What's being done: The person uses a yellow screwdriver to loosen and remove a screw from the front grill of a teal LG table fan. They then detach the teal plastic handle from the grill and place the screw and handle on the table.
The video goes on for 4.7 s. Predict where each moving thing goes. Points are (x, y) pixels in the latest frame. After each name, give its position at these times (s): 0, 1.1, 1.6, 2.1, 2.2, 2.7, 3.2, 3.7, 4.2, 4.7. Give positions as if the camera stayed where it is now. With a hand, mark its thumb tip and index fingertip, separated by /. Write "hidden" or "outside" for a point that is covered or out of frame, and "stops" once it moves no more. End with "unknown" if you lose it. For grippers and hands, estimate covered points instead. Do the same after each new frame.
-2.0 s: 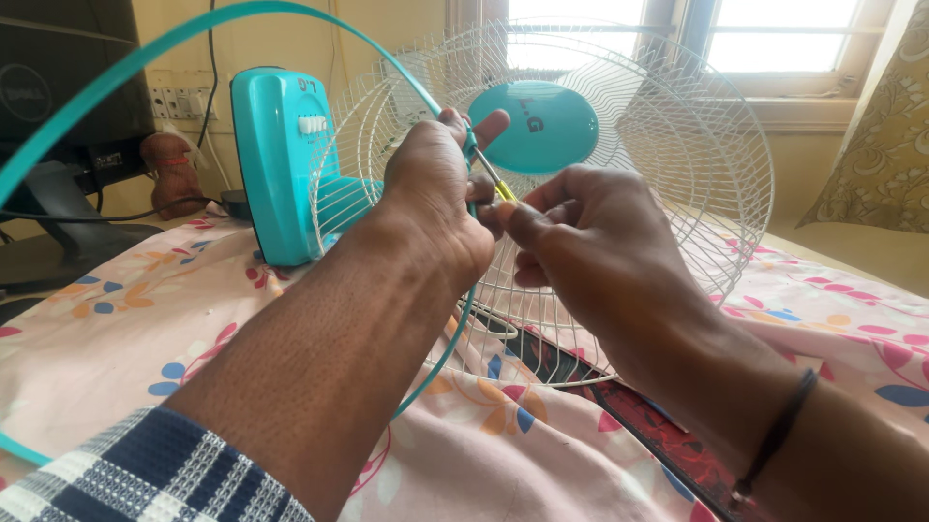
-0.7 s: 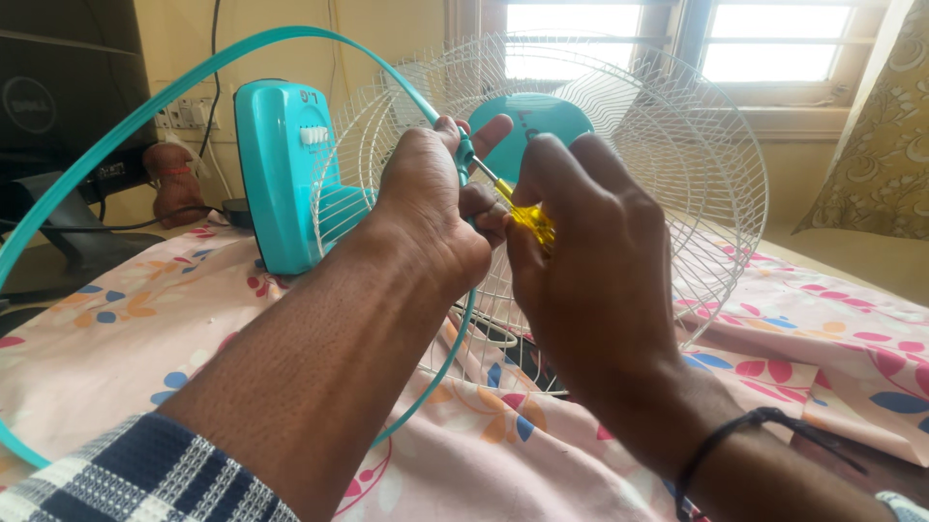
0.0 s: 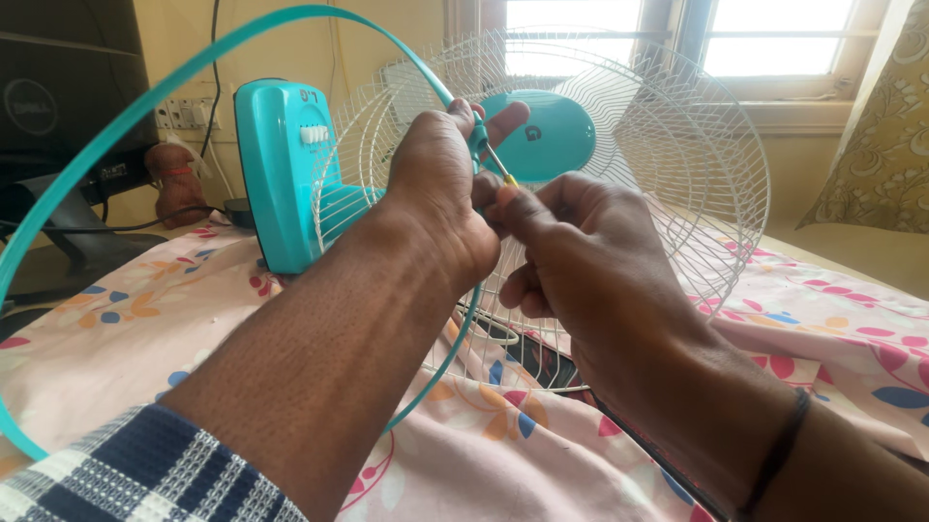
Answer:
yellow screwdriver: (509, 183) (529, 209) (530, 191) (540, 203) (538, 203) (550, 217) (574, 262) (549, 204) (578, 207) (660, 395)
teal plastic grill ring: (196, 61) (207, 86) (212, 78) (204, 86) (206, 92) (213, 84) (217, 81) (212, 77) (198, 57) (439, 50)
left hand: (450, 120)/(482, 116) (470, 121)/(494, 122) (469, 112)/(507, 120) (469, 112)/(504, 119) (468, 112)/(503, 119) (475, 117)/(504, 128) (482, 115)/(505, 124) (480, 118)/(517, 127) (468, 99)/(499, 122) (463, 102)/(496, 111)
right hand: (505, 201)/(504, 238) (497, 216)/(527, 227) (523, 214)/(536, 226) (552, 189)/(532, 216) (550, 200)/(534, 221) (508, 226)/(556, 233) (540, 202)/(529, 232) (533, 214)/(549, 218) (577, 225)/(587, 234) (616, 395)/(627, 385)

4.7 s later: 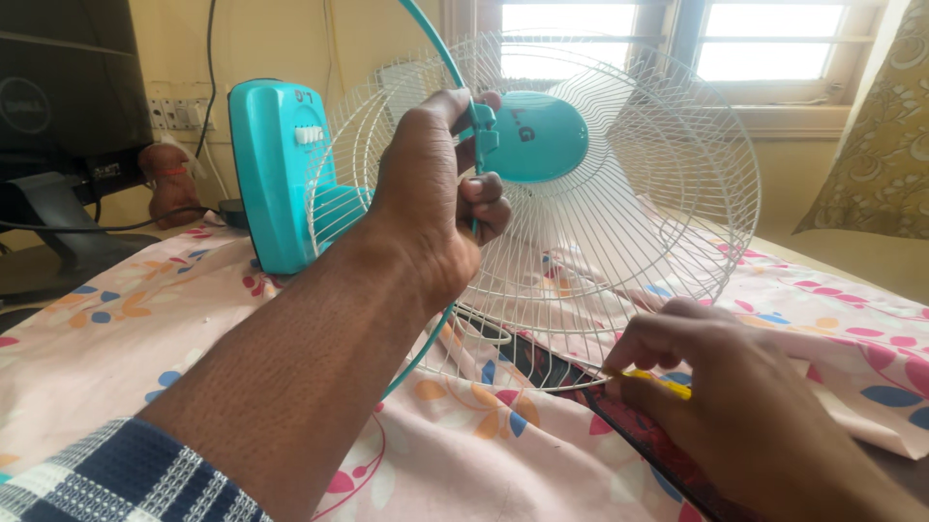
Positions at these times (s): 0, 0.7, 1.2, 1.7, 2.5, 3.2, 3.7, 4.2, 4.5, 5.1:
teal plastic grill ring: (434, 36) (456, 31) (471, 28) (481, 30) (67, 79) (95, 68) (96, 72) (119, 92) (128, 94) (144, 96)
left hand: (459, 90)/(492, 99) (470, 78)/(480, 105) (492, 91)/(482, 120) (497, 91)/(493, 116) (507, 95)/(500, 123) (515, 111)/(504, 131) (516, 112)/(506, 132) (520, 115)/(507, 135) (513, 113)/(504, 133) (513, 107)/(507, 133)
right hand: (612, 386)/(623, 376) (568, 221)/(566, 218) (528, 60)/(521, 105) (535, 110)/(527, 130) (542, 100)/(522, 128) (545, 118)/(529, 134) (550, 106)/(526, 145) (544, 132)/(526, 147) (540, 118)/(520, 144) (546, 110)/(522, 136)

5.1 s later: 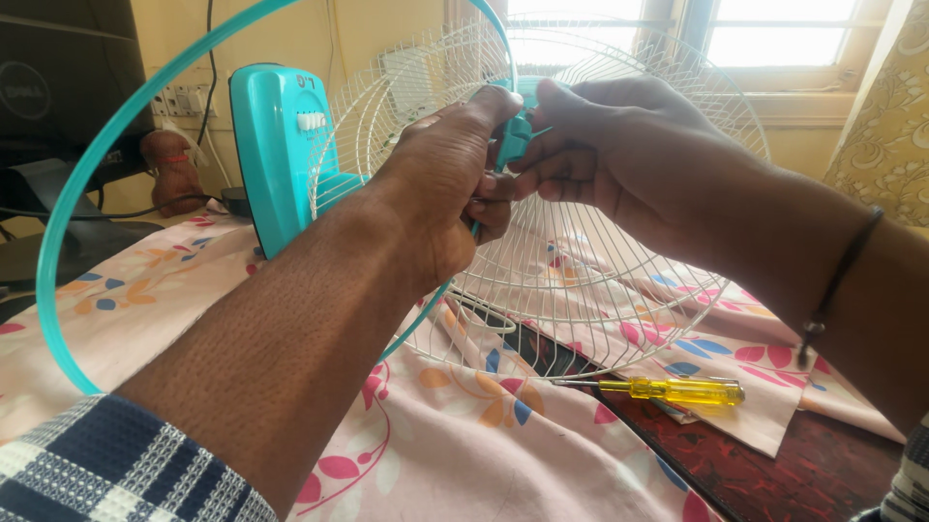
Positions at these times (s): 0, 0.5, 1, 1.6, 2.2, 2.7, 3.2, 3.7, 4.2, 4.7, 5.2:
teal plastic grill ring: (148, 90) (178, 93) (333, 57) (359, 76) (384, 80) (283, 60) (79, 200) (128, 192) (128, 176) (151, 177) (173, 153)
long metal screw: hidden hidden hidden hidden (490, 152) hidden hidden hidden hidden (523, 146) (531, 147)
left hand: (515, 100)/(508, 127) (511, 95)/(508, 128) (529, 141)/(525, 169) (525, 135)/(535, 159) (519, 156)/(527, 159) (517, 161)/(521, 157) (517, 166)/(526, 157) (526, 173)/(533, 167) (534, 167)/(543, 158) (539, 161)/(545, 152) (544, 166)/(552, 151)
right hand: (547, 103)/(523, 130) (551, 103)/(530, 127) (555, 148)/(540, 178) (537, 136)/(529, 179) (570, 137)/(549, 155) (546, 153)/(533, 173) (557, 152)/(546, 173) (561, 151)/(552, 182) (576, 146)/(564, 178) (577, 150)/(560, 167) (585, 160)/(569, 171)

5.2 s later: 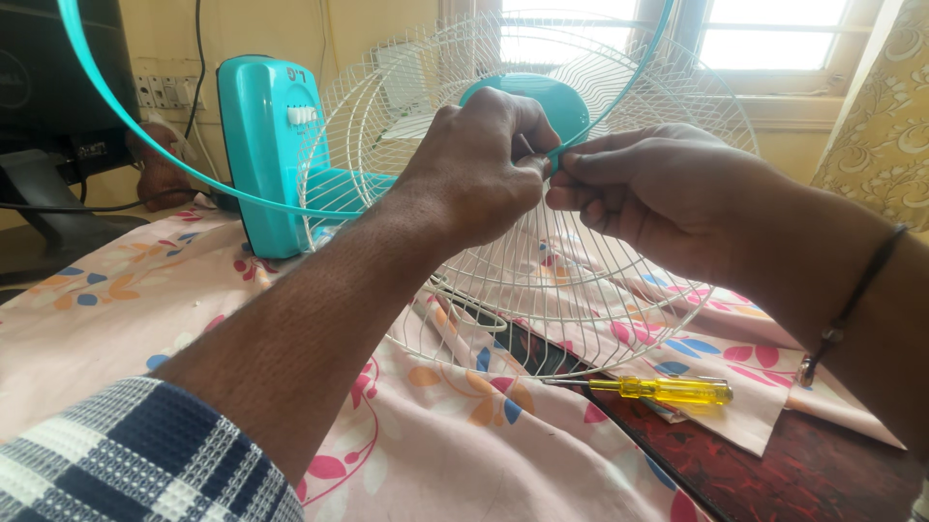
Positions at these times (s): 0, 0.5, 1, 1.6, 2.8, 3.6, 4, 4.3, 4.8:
teal plastic grill ring: (154, 145) (155, 139) (317, 51) (321, 50) (365, 65) (363, 66) (352, 59) (354, 55) (400, 28)
long metal screw: (525, 144) (530, 137) (517, 131) hidden hidden (503, 129) (501, 127) (505, 139) (478, 110)
left hand: (538, 163)/(546, 148) (546, 157)/(547, 139) (542, 144)/(547, 138) (534, 146)/(547, 144) (523, 138)/(536, 136) (533, 143)/(543, 142) (531, 137)/(538, 131) (526, 156)/(534, 145) (448, 115)/(463, 110)
right hand: (579, 158)/(563, 169) (590, 161)/(580, 156) (584, 153)/(579, 145) (588, 133)/(570, 138) (580, 124)/(564, 119) (561, 152)/(552, 156) (569, 121)/(550, 141) (569, 142)/(555, 151) (502, 205)/(499, 198)

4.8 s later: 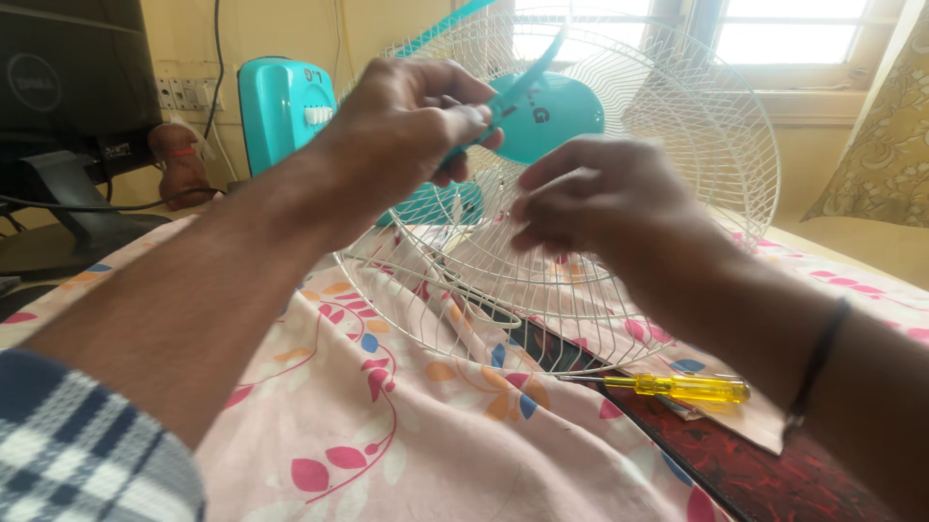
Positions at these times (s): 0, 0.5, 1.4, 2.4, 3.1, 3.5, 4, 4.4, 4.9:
teal plastic grill ring: (436, 30) (38, 92) (102, 105) (426, 67) (407, 67) (411, 66) (422, 67) (408, 72) (403, 71)
long metal screw: (509, 110) (457, 97) (495, 75) hidden hidden hidden hidden hidden (565, 155)
left hand: (480, 116)/(493, 111) (434, 112)/(444, 97) (472, 85)/(480, 82) (551, 93)/(558, 124) (552, 96)/(560, 104) (554, 100)/(555, 109) (544, 122)/(567, 110) (555, 118)/(558, 110) (565, 96)/(574, 86)
right hand: (532, 204)/(527, 197) (397, 343)/(376, 301) (499, 174)/(490, 176) (556, 124)/(582, 85) (566, 140)/(577, 112) (557, 144)/(572, 118) (572, 135)/(590, 110) (568, 144)/(592, 117) (578, 120)/(592, 105)

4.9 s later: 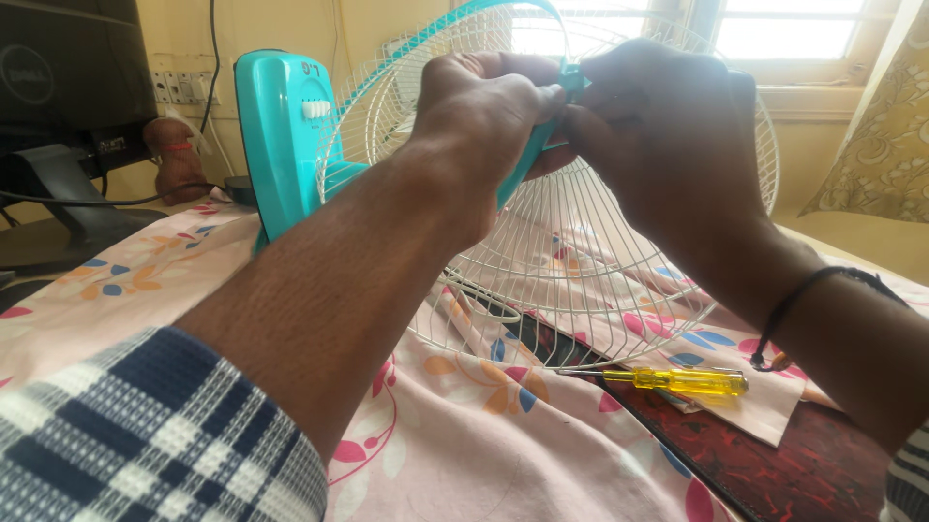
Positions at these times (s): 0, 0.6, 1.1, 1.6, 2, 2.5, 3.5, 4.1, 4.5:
teal plastic grill ring: (392, 61) (379, 61) (371, 59) (369, 56) (330, 57) (234, 179) (314, 339) (169, 226) (168, 220)
long metal screw: (556, 145) hidden hidden hidden (562, 156) (522, 176) (374, 191) (341, 369) (328, 382)
left hand: (555, 86)/(565, 76) (559, 89)/(559, 95) (563, 93)/(567, 96) (559, 90)/(558, 93) (501, 104)/(501, 115) (479, 138)/(493, 120) (355, 205)/(352, 186) (333, 371)/(313, 351) (262, 331)/(239, 297)
right hand: (568, 110)/(582, 94) (566, 119)/(574, 115) (566, 122)/(579, 127) (550, 159)/(565, 155) (585, 161)/(585, 157) (559, 174)/(554, 172) (457, 308)/(444, 264) (481, 257)/(479, 232) (503, 242)/(500, 220)

